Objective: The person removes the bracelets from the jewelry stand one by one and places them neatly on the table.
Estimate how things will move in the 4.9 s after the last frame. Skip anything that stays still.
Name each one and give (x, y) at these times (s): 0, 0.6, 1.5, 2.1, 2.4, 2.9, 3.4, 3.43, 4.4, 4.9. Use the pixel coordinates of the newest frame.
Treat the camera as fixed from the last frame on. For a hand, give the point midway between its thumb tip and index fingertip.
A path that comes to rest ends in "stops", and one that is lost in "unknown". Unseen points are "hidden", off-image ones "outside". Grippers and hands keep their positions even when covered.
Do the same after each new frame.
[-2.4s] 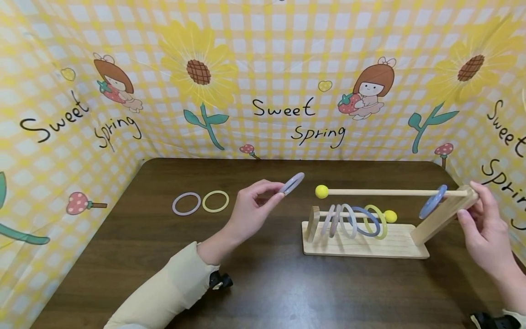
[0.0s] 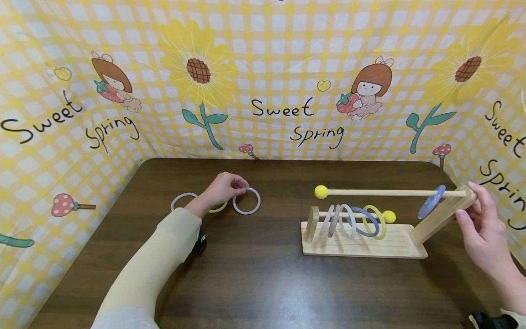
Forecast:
left hand: (239, 189) (238, 191) (248, 185) (272, 193) (287, 202) (324, 217) (358, 219) (360, 219) (413, 213) (422, 213)

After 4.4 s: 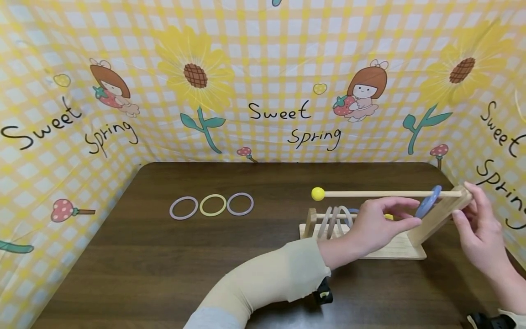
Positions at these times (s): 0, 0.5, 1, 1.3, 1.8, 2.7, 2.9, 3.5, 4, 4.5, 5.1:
blue bracelet: (428, 202) (429, 201) (429, 202) (429, 202) (428, 201) (411, 200) (401, 200) (380, 202) (357, 198) (339, 198) (320, 195)
left hand: (409, 213) (418, 213) (426, 215) (427, 214) (430, 216) (403, 215) (394, 217) (369, 220) (346, 216) (328, 215) (310, 212)

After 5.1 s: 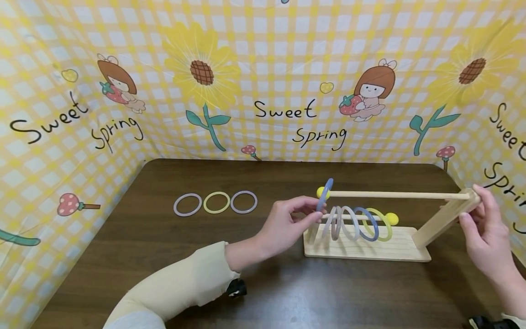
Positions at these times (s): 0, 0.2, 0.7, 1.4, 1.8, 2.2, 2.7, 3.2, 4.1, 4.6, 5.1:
blue bracelet: (325, 195) (318, 194) (300, 190) (275, 172) (274, 177) (272, 181) (273, 190) (275, 199) stops
left hand: (315, 211) (309, 210) (288, 203) (260, 180) (256, 178) (256, 178) (262, 180) (265, 188) (264, 193) (265, 192) (269, 188)

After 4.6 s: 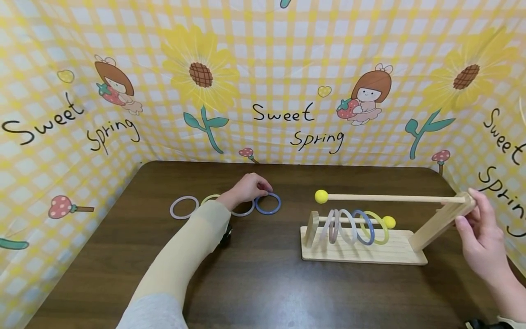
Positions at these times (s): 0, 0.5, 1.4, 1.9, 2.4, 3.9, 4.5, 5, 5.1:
yellow bracelet: (375, 228) (375, 228) (375, 228) (375, 228) (375, 228) (380, 231) (385, 229) (396, 228) (399, 229)
left hand: (262, 192) (265, 189) (295, 228) (341, 254) (372, 257) (378, 243) (380, 240) (385, 240) (385, 241)

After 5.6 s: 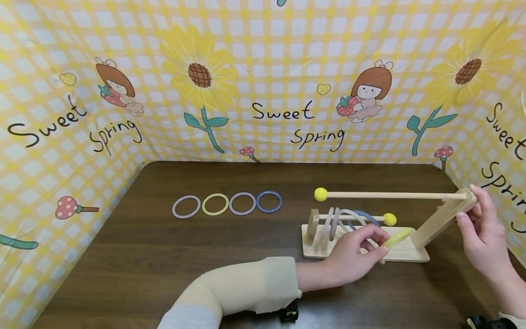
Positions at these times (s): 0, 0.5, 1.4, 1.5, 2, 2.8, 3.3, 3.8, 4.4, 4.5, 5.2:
yellow bracelet: (397, 238) (370, 250) (281, 228) (269, 222) (229, 208) (199, 217) (181, 228) (177, 232) stops
left hand: (377, 245) (348, 250) (261, 226) (249, 221) (209, 205) (185, 208) (171, 215) (170, 221) (170, 222) (170, 222) (185, 214)

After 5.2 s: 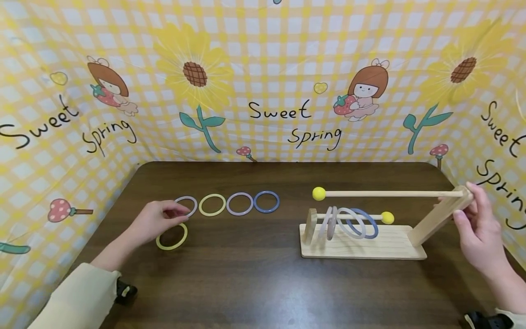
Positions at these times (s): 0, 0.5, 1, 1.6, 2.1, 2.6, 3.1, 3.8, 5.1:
blue bracelet: (361, 223) (361, 223) (361, 223) (361, 223) (361, 223) (361, 223) (364, 224) (371, 225) (397, 225)
left hand: (182, 216) (242, 221) (291, 230) (328, 242) (358, 248) (363, 243) (366, 241) (369, 237) (377, 236)

